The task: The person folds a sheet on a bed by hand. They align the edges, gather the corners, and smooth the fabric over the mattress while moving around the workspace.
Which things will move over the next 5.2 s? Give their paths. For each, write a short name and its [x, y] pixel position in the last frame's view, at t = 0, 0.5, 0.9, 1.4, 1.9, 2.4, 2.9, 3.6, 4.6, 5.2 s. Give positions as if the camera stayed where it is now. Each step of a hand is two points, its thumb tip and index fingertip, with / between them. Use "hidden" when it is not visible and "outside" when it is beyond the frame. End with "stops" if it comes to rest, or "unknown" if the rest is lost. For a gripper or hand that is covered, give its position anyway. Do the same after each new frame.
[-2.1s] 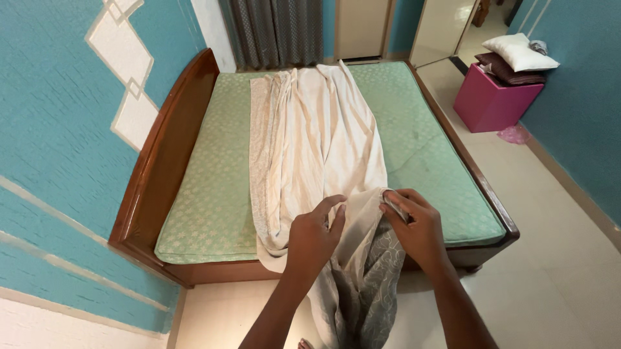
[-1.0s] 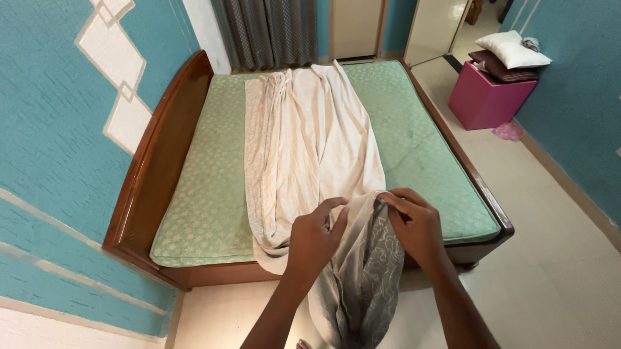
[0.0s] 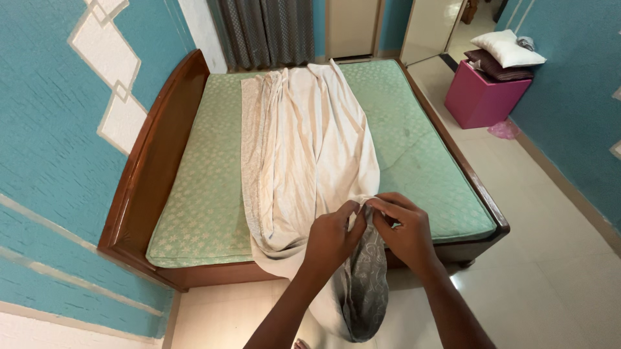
left hand: [365, 215]/[358, 212] [367, 213]/[364, 208] [365, 209]/[361, 200] [364, 209]/[356, 201] [357, 203]/[351, 200] [360, 207]/[357, 201] [333, 177]/[328, 185] [260, 175]/[264, 197] [306, 173]/[305, 192] [233, 171]/[244, 186]
right hand: [374, 211]/[371, 198] [368, 202]/[368, 195] [375, 195]/[377, 190] [370, 203]/[370, 196] [379, 204]/[374, 188] [372, 205]/[365, 201] [385, 186]/[381, 185] [443, 173]/[438, 171] [402, 180]/[398, 179] [462, 163]/[460, 161]

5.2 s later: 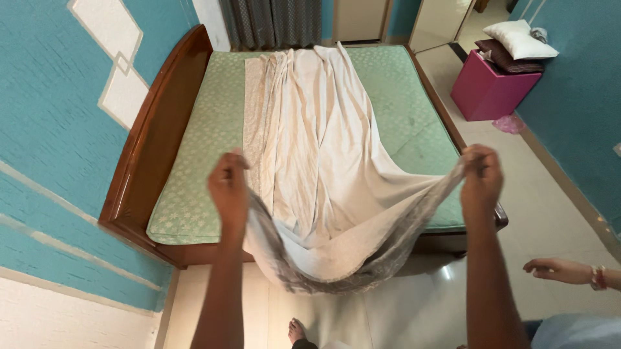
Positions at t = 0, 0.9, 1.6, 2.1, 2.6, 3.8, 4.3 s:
left hand: [236, 154]/[247, 170] [317, 162]/[315, 166] [330, 164]/[328, 167] [336, 191]/[335, 174] [339, 197]/[356, 189] [346, 194]/[348, 190] [350, 201]/[351, 191]
right hand: [470, 154]/[468, 152] [415, 165]/[410, 164] [395, 167]/[389, 170] [386, 174]/[381, 176] [377, 181]/[371, 182] [372, 193]/[364, 193] [366, 202]/[361, 192]

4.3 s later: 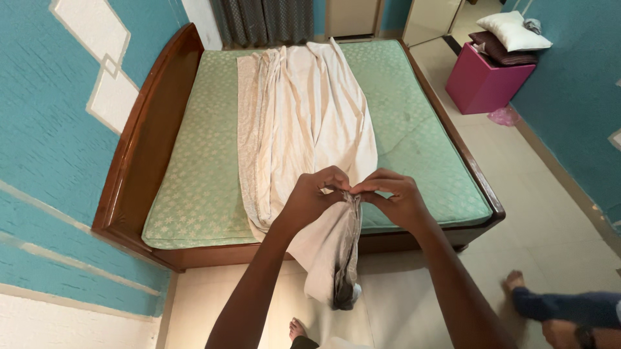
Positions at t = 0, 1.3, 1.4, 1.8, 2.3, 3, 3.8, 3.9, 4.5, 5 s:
cream and grey patterned bedsheet: [308, 157] [307, 158] [307, 158] [307, 153] [301, 148] [293, 124] [284, 109] [282, 107] [301, 97] [319, 91]
left hand: [345, 197]/[346, 187] [346, 209]/[342, 192] [348, 206]/[345, 192] [357, 200]/[356, 191] [353, 195]/[350, 187] [333, 144]/[329, 153] [336, 139]/[334, 138] [334, 137]/[335, 135] [347, 115]/[351, 112] [369, 102]/[374, 95]
right hand: [361, 198]/[356, 188] [359, 210]/[352, 201] [359, 204]/[353, 196] [368, 190]/[361, 187] [367, 181]/[360, 175] [358, 145]/[348, 141] [350, 123]/[345, 122] [350, 122]/[344, 122] [359, 124]/[354, 118] [370, 128]/[371, 125]

